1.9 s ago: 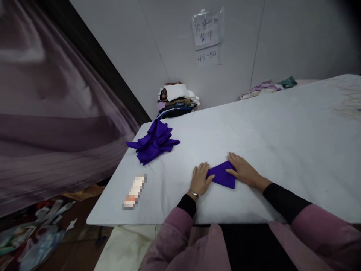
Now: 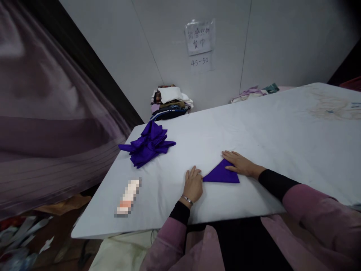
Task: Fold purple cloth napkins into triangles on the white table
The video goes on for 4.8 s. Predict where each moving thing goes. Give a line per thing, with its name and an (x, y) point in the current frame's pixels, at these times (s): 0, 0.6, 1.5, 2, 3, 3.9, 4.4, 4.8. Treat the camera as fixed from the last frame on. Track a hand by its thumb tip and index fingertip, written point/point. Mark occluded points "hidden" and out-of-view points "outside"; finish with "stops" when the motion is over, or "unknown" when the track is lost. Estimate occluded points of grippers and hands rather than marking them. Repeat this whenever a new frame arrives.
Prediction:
left hand: (199, 180)/(204, 180) (230, 176)/(221, 162) (226, 176)/(222, 162) (228, 175)/(219, 162) (231, 179)/(226, 162) (227, 169)/(223, 163) (224, 169)/(221, 165) (226, 167)/(223, 168)
right hand: (226, 169)/(220, 156) (224, 165)/(219, 154) (214, 166)/(213, 154) (215, 157)/(216, 147) (213, 163)/(210, 153) (229, 148)/(230, 142) (239, 171)/(241, 160) (238, 171)/(237, 161)

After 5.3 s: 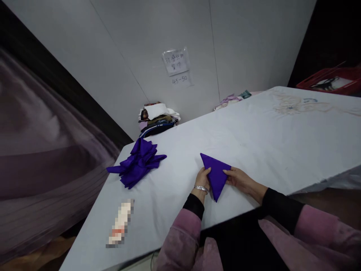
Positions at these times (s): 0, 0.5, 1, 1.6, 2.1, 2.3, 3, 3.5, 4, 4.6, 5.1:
purple napkin folded into a triangle: (217, 174) (215, 170) (209, 170) (211, 169) stops
left hand: (212, 167)/(211, 166) (198, 169)/(195, 167) (195, 173)/(196, 172) (205, 167)/(204, 162) (215, 171)/(208, 161) (217, 171)/(208, 161) (216, 180)/(213, 170) (214, 180)/(210, 171) stops
right hand: (222, 170)/(219, 169) (217, 163)/(214, 157) (207, 178)/(204, 164) (210, 186)/(204, 169) (220, 191)/(214, 171) (231, 193)/(222, 175) (234, 175)/(230, 172) (234, 169)/(230, 169) (233, 170)/(232, 169) (230, 168)/(229, 170) (227, 171)/(223, 168)

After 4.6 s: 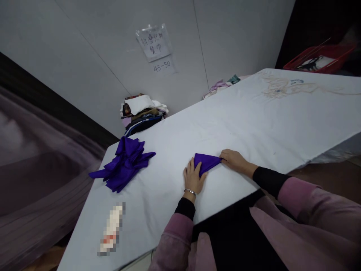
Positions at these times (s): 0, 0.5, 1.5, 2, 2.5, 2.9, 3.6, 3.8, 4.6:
left hand: (205, 173)/(201, 163) (204, 172)/(202, 163) (202, 172)/(207, 170) (201, 175)/(207, 170) (200, 176)/(205, 170) (200, 176)/(205, 170) (201, 176)/(205, 165) (200, 177)/(207, 171) (192, 179)/(191, 168)
right hand: (221, 159)/(220, 161) (218, 164)/(214, 161) (218, 162)/(217, 165) (205, 171)/(200, 166) (204, 178)/(203, 161) (220, 174)/(216, 157) (191, 174)/(190, 161) (198, 171)/(195, 158) (200, 174)/(196, 160)

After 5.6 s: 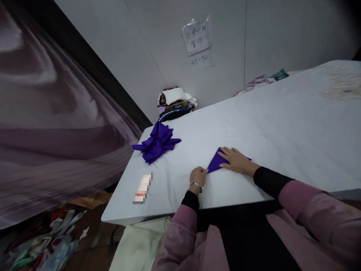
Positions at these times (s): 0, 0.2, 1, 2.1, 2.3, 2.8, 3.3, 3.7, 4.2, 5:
left hand: (206, 170)/(206, 174) (206, 170)/(205, 172) (230, 161)/(220, 149) (228, 161)/(228, 150) (230, 162)/(224, 148) (232, 164)/(222, 149) (226, 171)/(214, 158) (213, 176)/(207, 167) (204, 169)/(206, 168) (211, 171)/(212, 167)
right hand: (220, 166)/(217, 153) (220, 166)/(217, 153) (223, 167)/(218, 151) (207, 158)/(208, 147) (214, 157)/(213, 146) (218, 159)/(217, 148) stops

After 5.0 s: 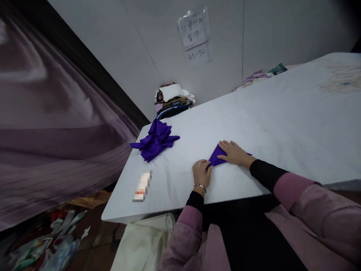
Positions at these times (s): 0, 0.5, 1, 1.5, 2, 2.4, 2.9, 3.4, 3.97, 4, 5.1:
left hand: (211, 166)/(211, 163) (214, 165)/(216, 162) (208, 168)/(213, 168) (207, 164)/(211, 161) (230, 157)/(217, 148) unknown
right hand: (218, 157)/(217, 144) (218, 157)/(217, 142) (218, 157)/(217, 143) (218, 157)/(217, 143) (220, 154)/(217, 144) (231, 158)/(228, 144) (232, 155)/(231, 140) (214, 157)/(213, 145) (248, 163)/(244, 149) (250, 162)/(246, 148) (248, 153)/(247, 155)

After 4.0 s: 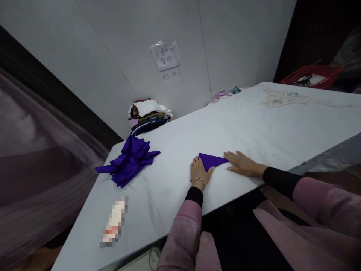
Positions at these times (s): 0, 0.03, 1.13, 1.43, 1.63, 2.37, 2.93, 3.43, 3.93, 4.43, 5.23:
right hand: (228, 169)/(222, 156) (230, 167)/(224, 155) (226, 159)/(226, 161) (228, 159)/(228, 162) (228, 159)/(228, 161) (229, 160)/(228, 161) (224, 160)/(227, 160) (227, 160)/(227, 160) (198, 171)/(193, 159) (209, 169)/(203, 156) (198, 168)/(194, 155)

